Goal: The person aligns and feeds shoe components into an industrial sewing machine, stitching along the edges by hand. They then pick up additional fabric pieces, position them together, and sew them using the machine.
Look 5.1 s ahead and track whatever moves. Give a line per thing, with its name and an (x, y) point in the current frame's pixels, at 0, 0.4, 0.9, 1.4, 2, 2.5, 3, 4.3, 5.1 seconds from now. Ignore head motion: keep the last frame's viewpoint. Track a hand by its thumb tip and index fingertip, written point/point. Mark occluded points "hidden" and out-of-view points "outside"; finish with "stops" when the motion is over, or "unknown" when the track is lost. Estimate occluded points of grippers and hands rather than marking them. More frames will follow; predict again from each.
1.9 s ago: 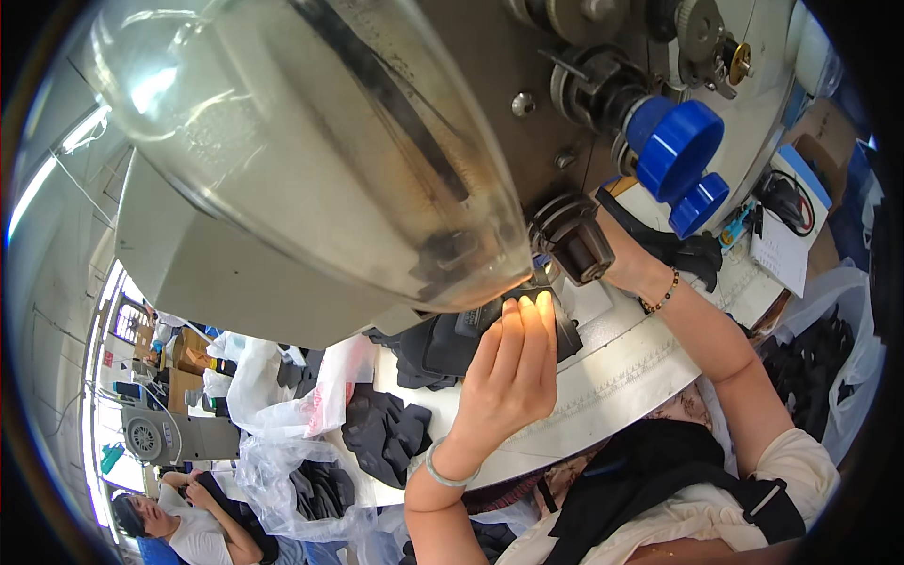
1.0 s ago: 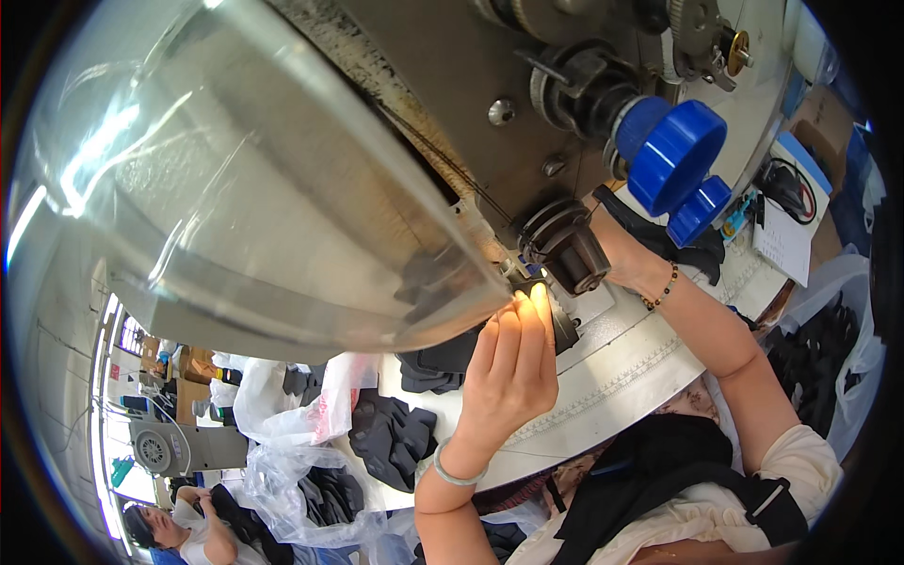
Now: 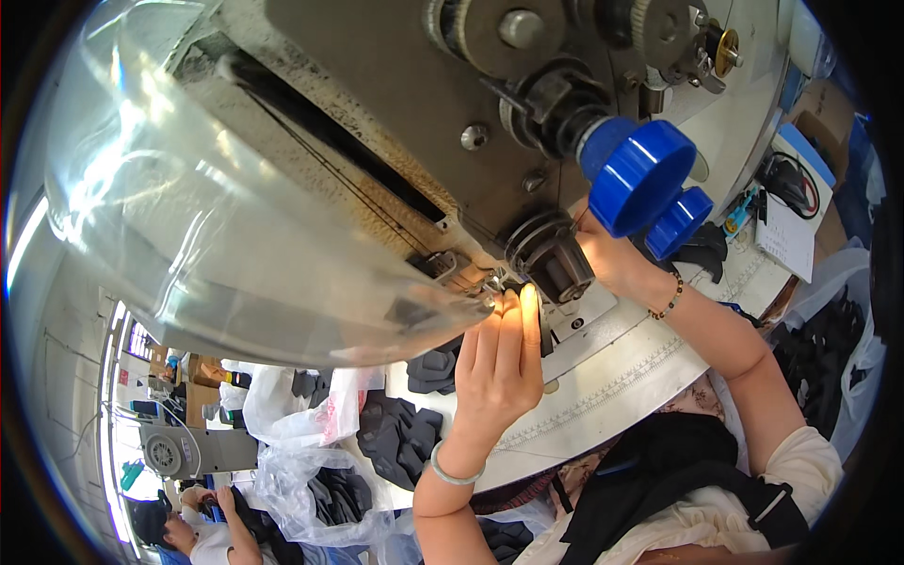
black shoe upper with stitched panel: (538, 308) (515, 290) (504, 291) (493, 298) (436, 342) (425, 350) (426, 345) hidden hidden
black shoe upper with padded collar: (695, 247) (695, 247) (695, 247) (695, 247) (695, 247) (695, 247) (695, 247) (695, 247) (701, 265)
left hand: (512, 340)/(525, 295) (512, 325)/(522, 294) (519, 316)/(514, 304) (512, 316)/(509, 303) (505, 317)/(503, 301) (498, 320)/(499, 309) (501, 310)/(490, 306) (562, 339)/(552, 334) (593, 317)/(587, 294)
right hand: (536, 228)/(529, 246) (542, 228)/(534, 236) (553, 251)/(550, 254) (580, 279)/(591, 302) (580, 262)/(554, 260) (574, 265)/(550, 256) (569, 258)/(563, 240) (662, 193)/(634, 174) (654, 400)/(641, 365)

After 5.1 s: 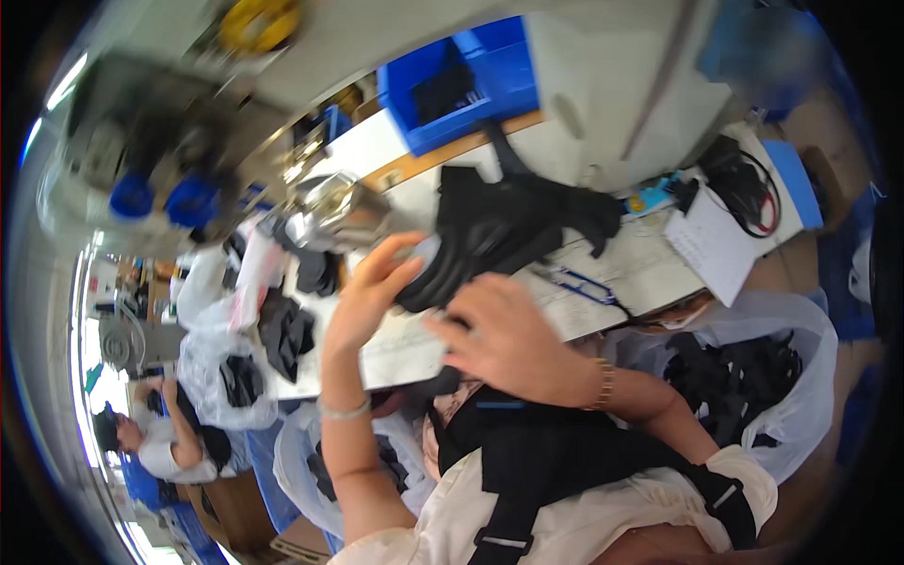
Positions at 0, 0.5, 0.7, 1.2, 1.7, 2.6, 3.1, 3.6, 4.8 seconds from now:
black shoe upper with padded collar: (477, 240) (457, 314) (447, 310) (449, 313) (440, 317) (429, 320) (431, 309) (372, 294) (322, 246)
left hand: (420, 263)/(426, 239) (375, 401)/(382, 409) (422, 460)/(432, 464) (478, 447)/(484, 445) (489, 408)/(491, 404) (431, 451)/(442, 448) (383, 333)/(386, 345) (379, 370)/(402, 379) (301, 268)/(307, 260)
right hand: (457, 362)/(434, 323) (431, 361)/(415, 344) (433, 358)/(405, 338) (434, 357)/(413, 335) (433, 361)/(412, 336) (440, 344)/(410, 319) (416, 349)/(392, 332) (419, 347)/(361, 337) (391, 254)/(335, 257)

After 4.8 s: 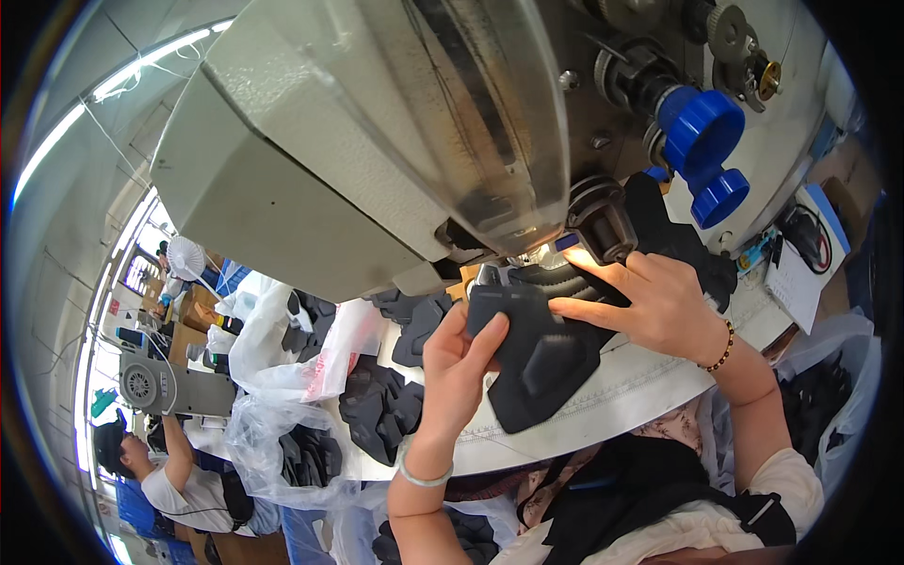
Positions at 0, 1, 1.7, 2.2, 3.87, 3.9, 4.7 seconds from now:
black shoe upper with padded collar: (607, 282) (625, 262) (628, 261) (630, 261) (626, 270) (627, 270) (607, 292)
black embossed shoe panel: (534, 353) (543, 343) (539, 344) (542, 344) (545, 339) (546, 339) (554, 328)
left hand: (497, 317)/(497, 309) (524, 340)/(535, 306) (506, 336)/(521, 296) (508, 332)/(524, 292) (513, 344)/(525, 291) (513, 348)/(525, 291) (543, 350)/(546, 294)
right hand: (607, 304)/(558, 304) (606, 300)/(568, 277) (610, 290)/(566, 267) (615, 290)/(573, 270) (610, 292)/(566, 262) (610, 292)/(566, 262) (613, 289)/(582, 274)

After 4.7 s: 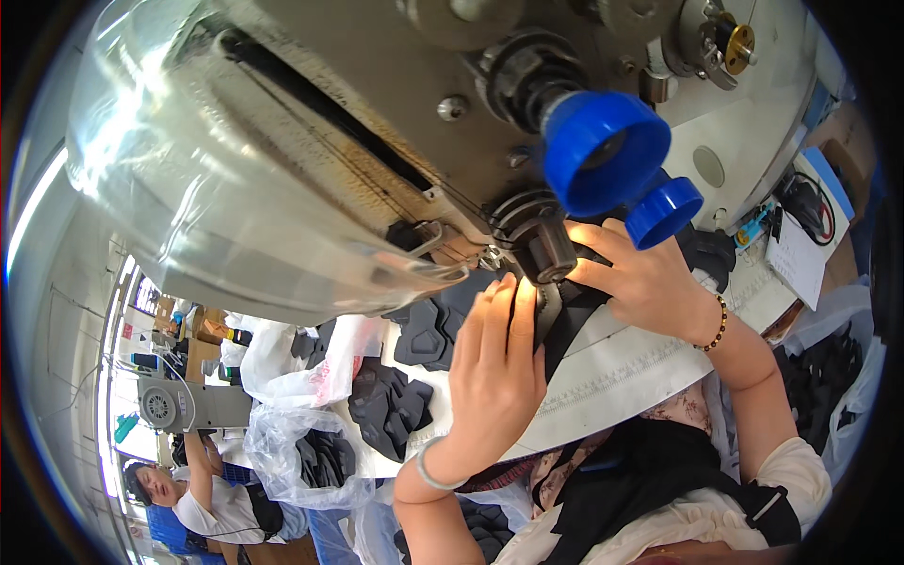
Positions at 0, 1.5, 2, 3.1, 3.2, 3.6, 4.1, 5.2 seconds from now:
black shoe upper with padded collar: (589, 282) (600, 268) (595, 299) (603, 272) (602, 267) (601, 300) (595, 295) (581, 317)
black embossed shoe panel: (537, 322) (512, 308) (489, 308) (477, 306) (472, 306) (462, 308) (464, 299) (468, 297)
left hand: (529, 344)/(525, 289) (532, 318)/(518, 274) (503, 317)/(513, 277) (510, 316)/(518, 285) (513, 314)/(520, 286) (510, 314)/(515, 282) (514, 309)/(526, 279) (498, 311)/(513, 281)
right hand: (597, 278)/(561, 266) (584, 289)/(551, 260) (572, 334)/(563, 283) (588, 327)/(568, 303) (587, 328)/(569, 303) (579, 266)/(575, 242) (564, 252)/(559, 229) (560, 271)/(552, 241)

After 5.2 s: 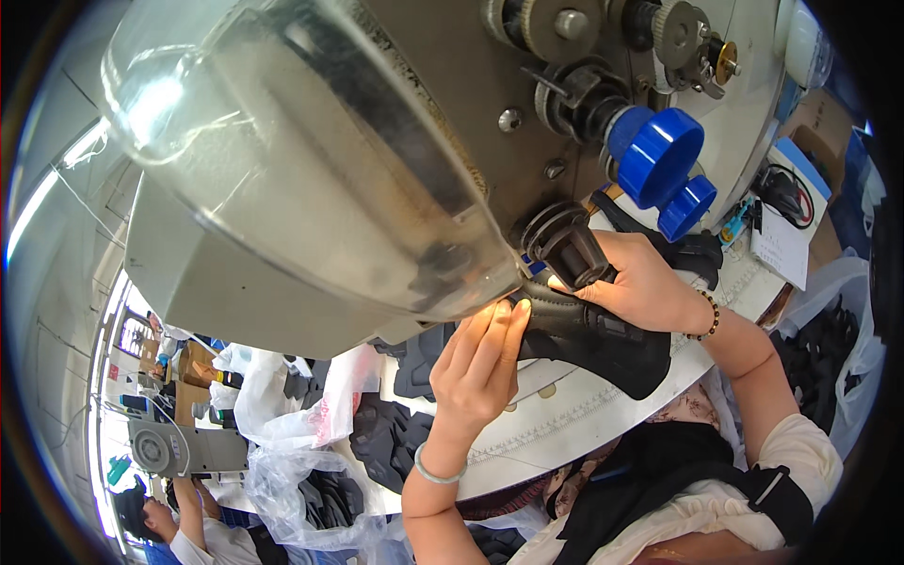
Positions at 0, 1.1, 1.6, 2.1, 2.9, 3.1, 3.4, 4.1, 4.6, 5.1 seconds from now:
black shoe upper with padded collar: (588, 332) (589, 304) (577, 328) (579, 345) (567, 343) (563, 322) (587, 300) (604, 302) stops
left hand: (503, 336)/(517, 304) (485, 349)/(504, 308) (487, 345)/(517, 308) (482, 355)/(512, 309) (475, 349)/(487, 305) (478, 338)/(493, 301) (479, 338)/(492, 301) (483, 346)/(491, 303) (478, 342)/(484, 302) (475, 341)/(482, 307)
right hand: (564, 289)/(551, 261) (565, 371)/(545, 341) (579, 288)/(571, 259) (563, 302)/(557, 270) (573, 296)/(575, 253) (523, 413)/(509, 323) (540, 375)/(525, 328) (540, 380)/(529, 332) (539, 361)/(520, 319) (545, 358)/(524, 314)

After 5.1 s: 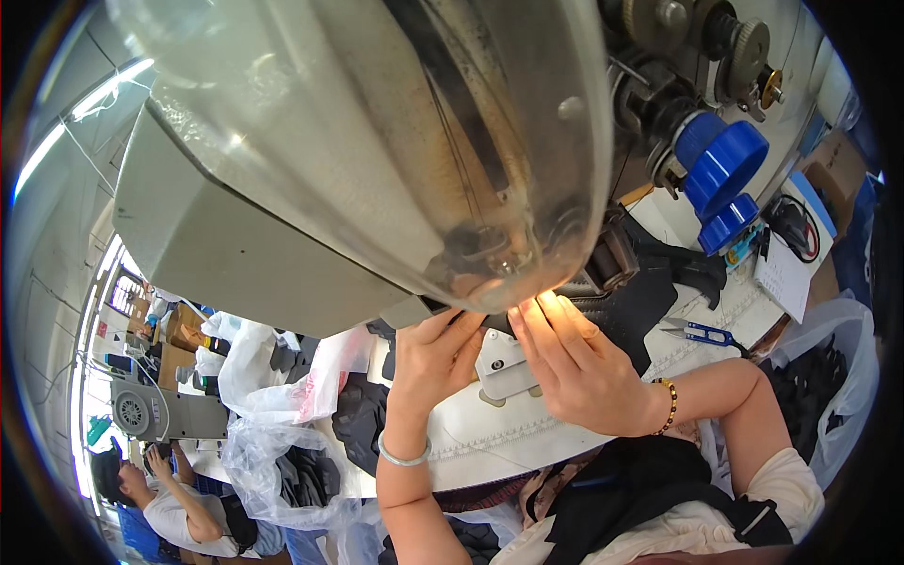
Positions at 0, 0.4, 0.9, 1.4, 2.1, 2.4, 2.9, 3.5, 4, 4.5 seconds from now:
black shoe upper with padded collar: (610, 305) (619, 299) (610, 283) (574, 297) (541, 302) (536, 301) (522, 296) (532, 301) (518, 301) (515, 300)
left hand: (472, 334)/(483, 300) (476, 337)/(474, 303) (482, 344)/(490, 310) (482, 347)/(492, 305) (480, 357)/(503, 303) (497, 358)/(511, 298) (477, 336)/(501, 306) (494, 339)/(510, 298) (493, 338)/(504, 295) (489, 336)/(498, 294)
right hand: (543, 359)/(527, 312) (548, 358)/(529, 309) (563, 340)/(540, 301) (564, 328)/(537, 299) (573, 300)/(548, 294) (588, 278)/(547, 285) (572, 280)/(538, 287) (558, 284)/(543, 280) (561, 278)/(548, 265) (569, 269)/(544, 267)

